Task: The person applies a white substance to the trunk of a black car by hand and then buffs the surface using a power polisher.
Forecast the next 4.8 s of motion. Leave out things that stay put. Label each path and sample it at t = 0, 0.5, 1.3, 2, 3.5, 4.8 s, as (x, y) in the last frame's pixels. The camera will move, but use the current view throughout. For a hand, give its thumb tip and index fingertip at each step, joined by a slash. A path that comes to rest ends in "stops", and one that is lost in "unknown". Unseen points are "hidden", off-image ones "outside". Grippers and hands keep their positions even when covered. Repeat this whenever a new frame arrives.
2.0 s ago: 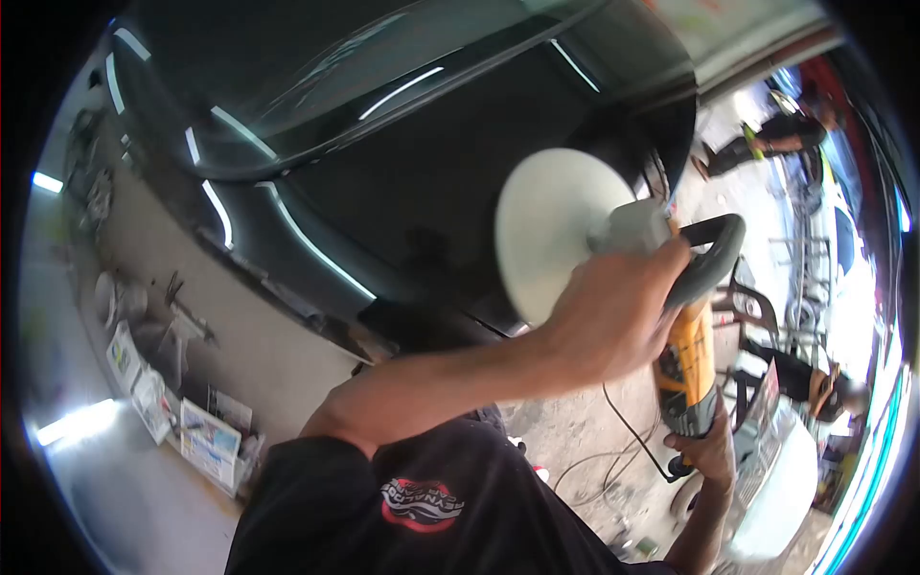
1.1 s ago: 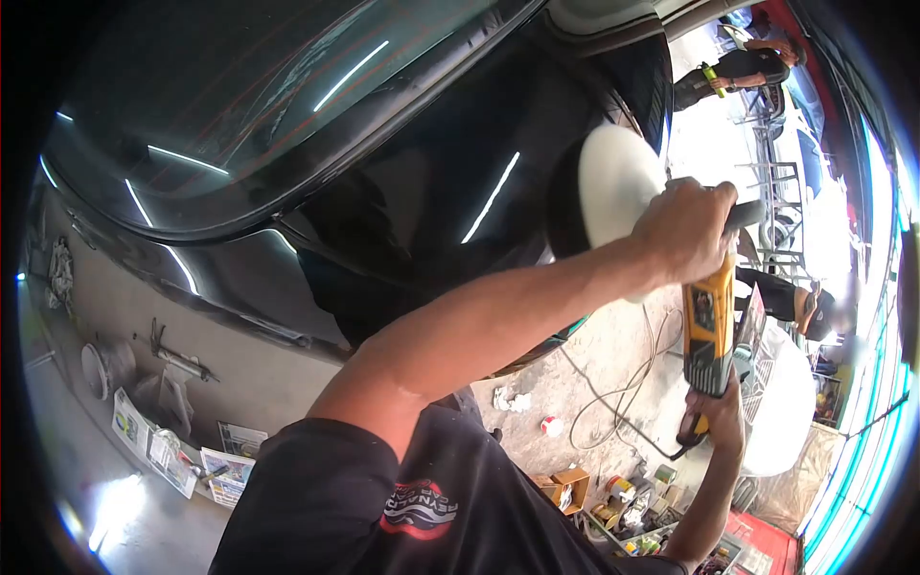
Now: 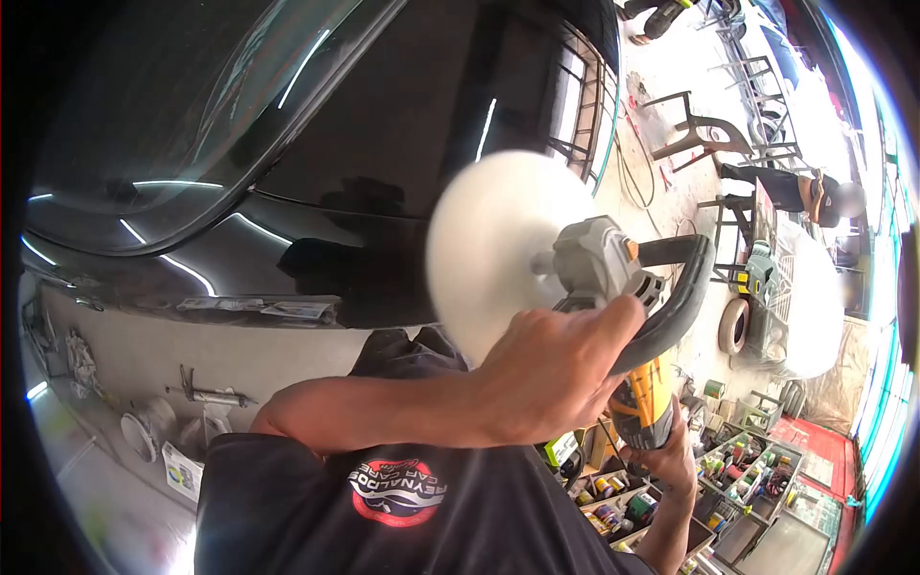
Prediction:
yellow power polisher with white pad: (607, 302) (516, 298) (616, 300) (515, 266) (636, 45) outside
left hand: (616, 368)/(620, 328) (513, 407)/(477, 372) (634, 364)/(621, 326) (396, 342)/(377, 253) outside outside
right hand: (618, 453)/(648, 391) (593, 450)/(623, 364) (645, 458)/(678, 394) (554, 529)/(644, 451) (703, 294)/(725, 224) (730, 192)/(734, 150)

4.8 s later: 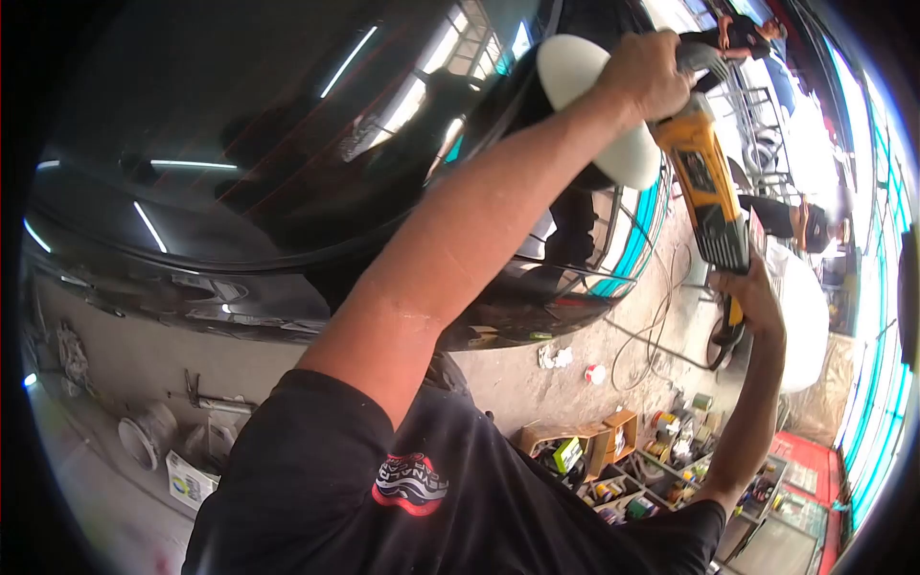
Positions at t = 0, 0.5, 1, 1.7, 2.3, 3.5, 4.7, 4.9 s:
yellow power polisher with white pad: (680, 126) (649, 286) (556, 411) (636, 411) (529, 414) (728, 170) (654, 351) (683, 269)
left hand: (695, 78)/(676, 56) (657, 286)/(645, 265) (532, 480)/(530, 462) (644, 429)/(652, 410) (500, 492)/(497, 477) (743, 137)/(735, 122) (664, 373)/(659, 353) (698, 258)/(690, 238)
right hand: (710, 282)/(718, 246) (641, 437)/(681, 385) (557, 524)/(600, 476) (580, 517)/(613, 486) (531, 529)/(580, 475) (731, 295)/(738, 266) (627, 492)/(667, 445) (671, 424)/(703, 382)

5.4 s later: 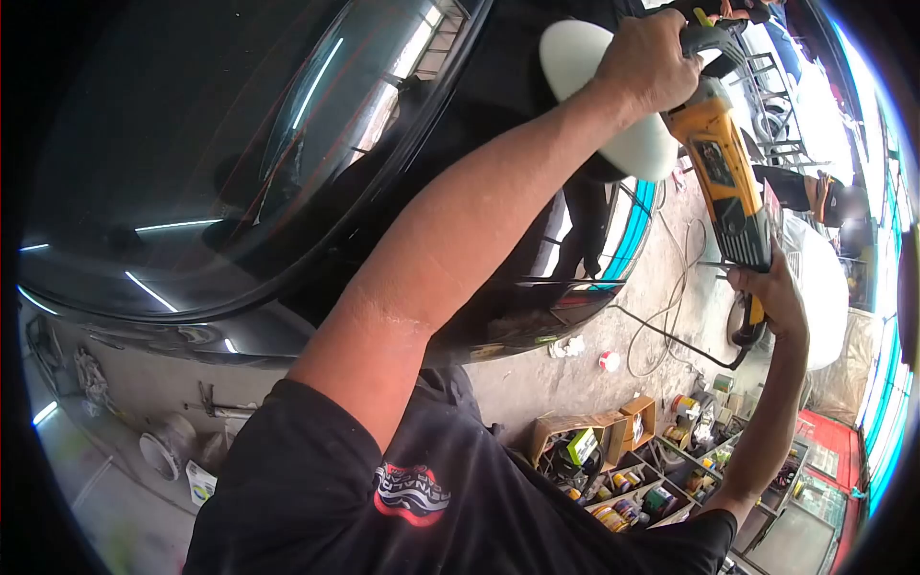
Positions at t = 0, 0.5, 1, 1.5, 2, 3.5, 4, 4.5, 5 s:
yellow power polisher with white pad: (697, 112) (664, 284) (557, 380) (613, 253) (558, 379) (618, 230) (656, 228) (567, 430) (452, 488)
left hand: (696, 59)/(681, 41) (661, 309)/(647, 281) (497, 469)/(468, 449) (569, 282)/(546, 246) (504, 463)/(488, 426) (605, 207)/(577, 178) (670, 186)/(651, 150) (540, 479)/(531, 466) (414, 547)/(393, 543)
right hand: (730, 279)/(741, 235) (664, 447)/(711, 394) (591, 520)/(660, 463) (649, 442)/(711, 380) (588, 526)/(649, 465) (646, 405)/(679, 339) (666, 391)/(695, 333) (546, 530)/(594, 492) (495, 544)/(534, 508)

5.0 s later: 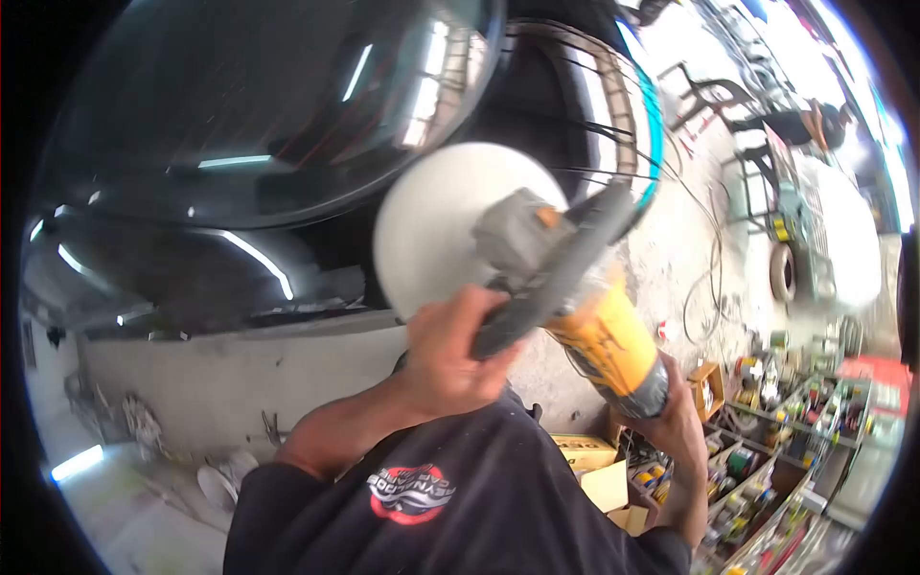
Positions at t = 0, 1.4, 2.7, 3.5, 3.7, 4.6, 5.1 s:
yellow power polisher with white pad: (561, 280) (553, 286) (574, 202) (591, 193) (609, 184) (599, 210) (554, 235)
left hand: (535, 325)/(507, 311) (516, 323)/(497, 298) (561, 213)/(522, 180) (566, 210)/(538, 185) (583, 174)/(553, 145) (562, 206)/(522, 184) (505, 276)/(474, 259)
right hand: (619, 418)/(651, 349) (593, 452)/(635, 392) (674, 362)/(681, 281) (702, 344)/(705, 273) (711, 329)/(718, 269) (716, 354)/(722, 282) (666, 376)/(693, 292)

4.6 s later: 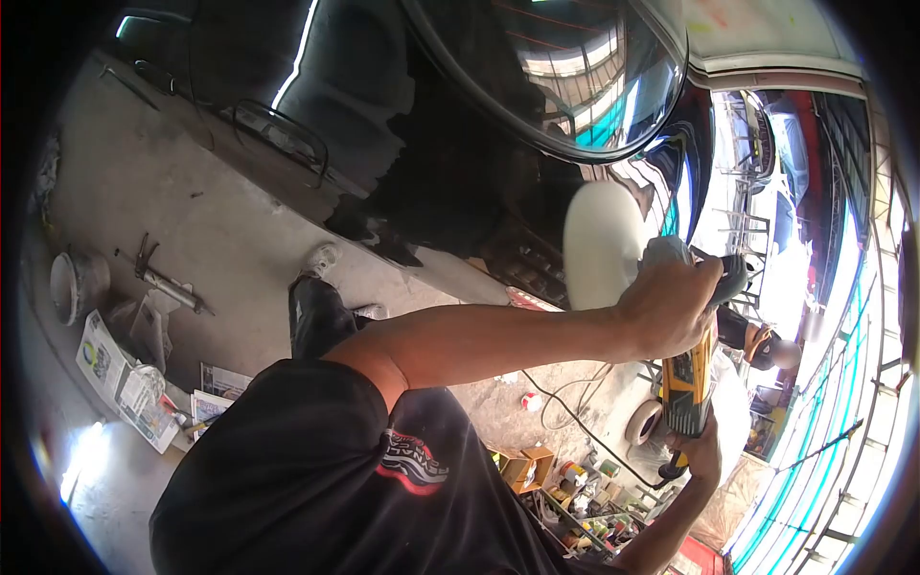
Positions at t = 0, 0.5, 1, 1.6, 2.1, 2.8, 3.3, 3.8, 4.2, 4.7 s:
yellow power polisher with white pad: (678, 309) (654, 305) (647, 352) (673, 340) (634, 333) (685, 364) (716, 333) (749, 276) (741, 298) (736, 323)
left hand: (708, 303)/(705, 275) (673, 321)/(672, 297) (668, 363)/(664, 347) (700, 349)/(702, 327) (668, 343)/(673, 320) (703, 366)/(706, 357) (737, 332)/(738, 322) (765, 261)/(765, 252) (757, 297)/(753, 293) (751, 331)/(745, 329)
right hand: (664, 443)/(688, 399) (625, 442)/(667, 395) (594, 468)/(637, 435) (583, 476)/(625, 438) (529, 475)/(575, 443) (616, 453)/(637, 433) (668, 424)/(683, 402) (720, 337)/(727, 320) (716, 350)/(726, 321) (713, 375)/(724, 338)

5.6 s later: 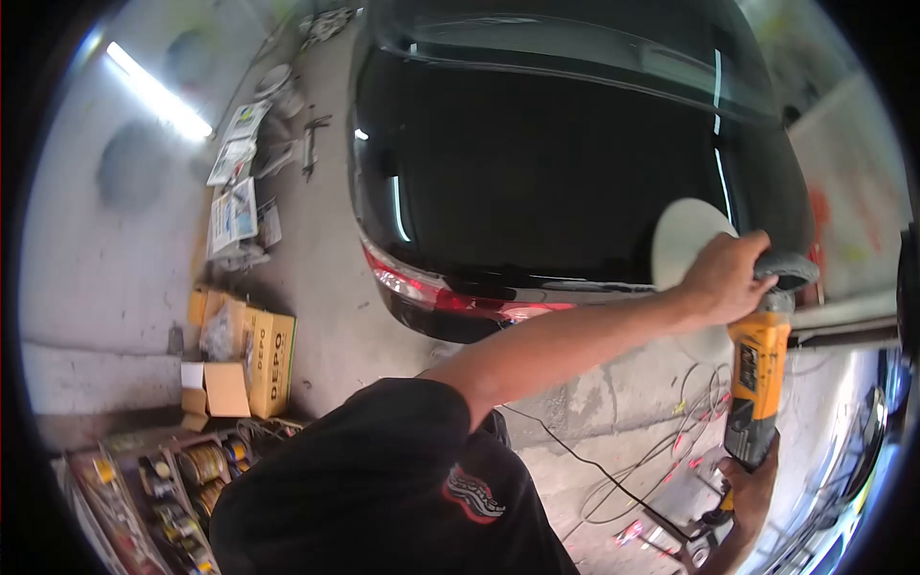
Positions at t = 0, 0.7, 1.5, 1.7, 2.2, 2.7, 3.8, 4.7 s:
yellow power polisher with white pad: (755, 323) (667, 172) (617, 143) (722, 184) (786, 222) (690, 183) (783, 289) (831, 282)
left hand: (769, 279)/(758, 260) (629, 125)/(612, 121) (556, 94)/(536, 96) (693, 128)/(673, 116) (789, 182)/(779, 170) (660, 135)/(644, 124) (788, 269)/(783, 271) (840, 261)/(839, 248)
right hand: (725, 470)/(760, 426) (734, 351)/(749, 271) (686, 304)/(702, 237) (746, 323)/(756, 266) (789, 341)/(801, 301) (735, 317)/(746, 256) (783, 384)/(786, 331) (821, 376)/(828, 339)

